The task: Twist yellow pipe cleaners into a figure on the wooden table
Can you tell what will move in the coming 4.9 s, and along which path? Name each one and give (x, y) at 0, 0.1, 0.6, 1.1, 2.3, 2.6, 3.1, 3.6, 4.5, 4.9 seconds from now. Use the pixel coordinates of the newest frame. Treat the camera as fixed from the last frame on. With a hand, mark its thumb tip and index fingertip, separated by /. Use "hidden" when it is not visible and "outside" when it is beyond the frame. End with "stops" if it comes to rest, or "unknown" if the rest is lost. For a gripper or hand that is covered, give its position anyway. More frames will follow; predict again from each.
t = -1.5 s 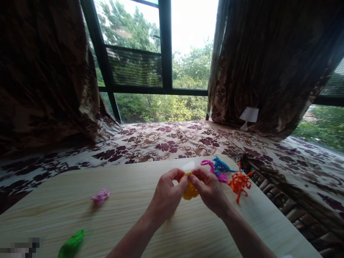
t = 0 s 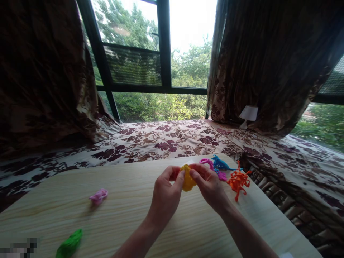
yellow flat round piece: (187, 178) (188, 179) (190, 188) (189, 181) (187, 181) (186, 185) (184, 178) (185, 185) (189, 192) (184, 178)
left hand: (185, 172)/(185, 172) (186, 172)/(186, 169) (187, 179)/(189, 186) (186, 173)/(188, 173) (187, 177)/(191, 178) (187, 182)/(189, 185) (186, 175)/(188, 175) (186, 175)/(192, 175) (184, 178)/(183, 185) (183, 171)/(182, 171)
right hand: (192, 171)/(189, 169) (192, 171)/(189, 171) (190, 176)/(189, 180) (192, 172)/(189, 174) (192, 173)/(190, 171) (190, 178)/(188, 179) (193, 170)/(189, 168) (191, 174)/(189, 174) (189, 177)/(187, 180) (192, 171)/(189, 170)

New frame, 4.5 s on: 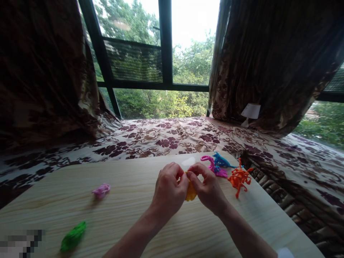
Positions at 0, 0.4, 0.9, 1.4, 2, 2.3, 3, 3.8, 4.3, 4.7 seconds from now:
yellow flat round piece: (190, 187) (186, 174) (188, 178) (188, 182) (188, 184) (189, 177) (188, 184) (188, 178) stops
left hand: (185, 173)/(184, 181) (184, 167)/(184, 167) (187, 170)/(189, 171) (185, 173)/(185, 181) (187, 174)/(189, 180) (186, 171)/(188, 174) (185, 174)/(189, 182) (188, 171)/(190, 170) (187, 173)/(192, 174) (187, 171)/(190, 169)
right hand: (190, 173)/(188, 175) (193, 167)/(190, 166) (191, 171)/(189, 170) (189, 172)/(188, 176) (189, 171)/(188, 175) (194, 166)/(188, 166) (191, 173)/(188, 175) (192, 169)/(190, 168) stops

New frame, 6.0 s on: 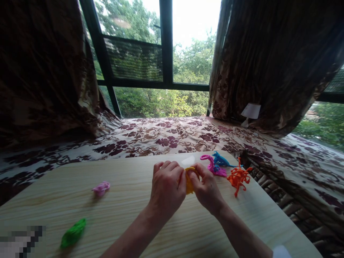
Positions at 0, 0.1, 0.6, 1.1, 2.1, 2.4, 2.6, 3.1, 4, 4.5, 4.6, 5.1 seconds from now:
yellow flat round piece: (189, 180) (190, 178) (186, 177) (185, 173) (166, 186) (164, 190) (164, 193) (166, 194) (167, 191) (167, 193) (168, 193) (166, 188)
left hand: (185, 173)/(186, 179) (185, 171)/(188, 174) (184, 168)/(190, 169) (184, 166)/(189, 165) (160, 178)/(162, 172) (161, 182)/(162, 178) (161, 184)/(163, 181) (158, 180)/(161, 183) (163, 191)/(170, 187) (165, 192)/(171, 184) (166, 194)/(172, 185) (163, 188)/(169, 179)
right hand: (191, 171)/(189, 176) (192, 169)/(189, 173) (192, 168)/(189, 167) (190, 170)/(187, 171) (177, 182)/(174, 177) (176, 185)/(173, 182) (176, 187)/(172, 185) (183, 181)/(179, 179) (171, 202)/(170, 198) (168, 204)/(167, 198) (168, 204)/(166, 197) (169, 195)/(168, 191)

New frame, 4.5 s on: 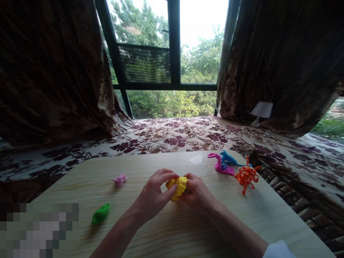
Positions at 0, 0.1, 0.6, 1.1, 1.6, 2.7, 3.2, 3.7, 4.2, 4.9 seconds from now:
yellow flat round piece: (178, 185) (178, 185) (176, 181) stops
yellow stem base: (175, 197) (175, 197) (176, 190) (175, 188) (178, 189) stops
green lump: (101, 214) (101, 214) (101, 214) (101, 214) hidden (156, 208) (142, 210) (127, 198) stops
small green bit: hidden hidden hidden hidden hidden hidden (161, 203) (167, 204) (185, 173) (194, 162)
left hand: (176, 184)/(181, 177) (176, 185)/(182, 178) (174, 180)/(179, 172) (171, 177)/(178, 171) (110, 197)/(112, 191) (160, 209)/(165, 205) (141, 198)/(145, 212) (128, 200)/(132, 188) (184, 165)/(189, 175) (193, 162)/(195, 165)
right hand: (179, 195)/(177, 190) (178, 195)/(177, 189) (179, 188)/(178, 184) (179, 187)/(178, 181) (195, 173)/(191, 170) (161, 215)/(159, 215) (163, 207)/(160, 210) (169, 205)/(163, 207) (185, 177)/(183, 172) (195, 165)/(193, 165)

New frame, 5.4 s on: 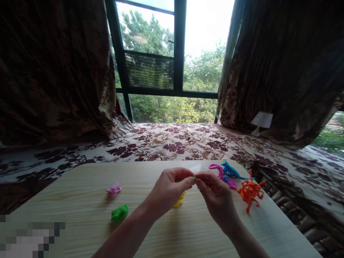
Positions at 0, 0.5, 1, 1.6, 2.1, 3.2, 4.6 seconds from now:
small green bit: (194, 177) (194, 175) (195, 179) (195, 179) (195, 178) hidden (178, 180)
left hand: (196, 178)/(198, 179) (194, 174)/(197, 173) (195, 181)/(198, 186) (195, 175)/(194, 190) (197, 181)/(200, 185) (195, 172)/(197, 179) (169, 178)/(173, 187)
right hand: (198, 181)/(196, 178) (198, 181)/(196, 174) (199, 180)/(196, 181) (198, 183)/(196, 179) (200, 180)/(199, 182) (205, 174)/(208, 190) (181, 182)/(177, 181)

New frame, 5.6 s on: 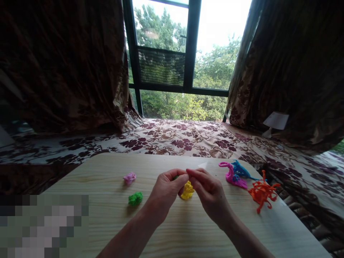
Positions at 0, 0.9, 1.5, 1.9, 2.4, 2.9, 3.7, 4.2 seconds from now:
yellow flat round piece: (188, 188) (188, 188) (186, 179) (193, 184) (190, 182) (190, 179) (189, 179) (199, 172)
small green bit: hidden hidden (197, 171) (194, 178) (193, 178) (191, 179) (188, 174) (199, 169)
small green bit: (176, 178) (172, 182) (170, 184) hidden hidden hidden hidden (179, 181)
left hand: (189, 174)/(191, 181) (179, 176)/(179, 187) (179, 174)/(178, 181) (189, 179)/(193, 182) (190, 181)/(194, 184) (189, 179)/(193, 178) (185, 174)/(191, 174) (182, 175)/(189, 172)
right hand: (194, 179)/(187, 171) (192, 179)/(189, 180) (200, 171)/(197, 171) (200, 177)/(197, 177) (198, 182)/(193, 181) (202, 180)/(199, 170) (205, 172)/(203, 161) (208, 172)/(207, 158)

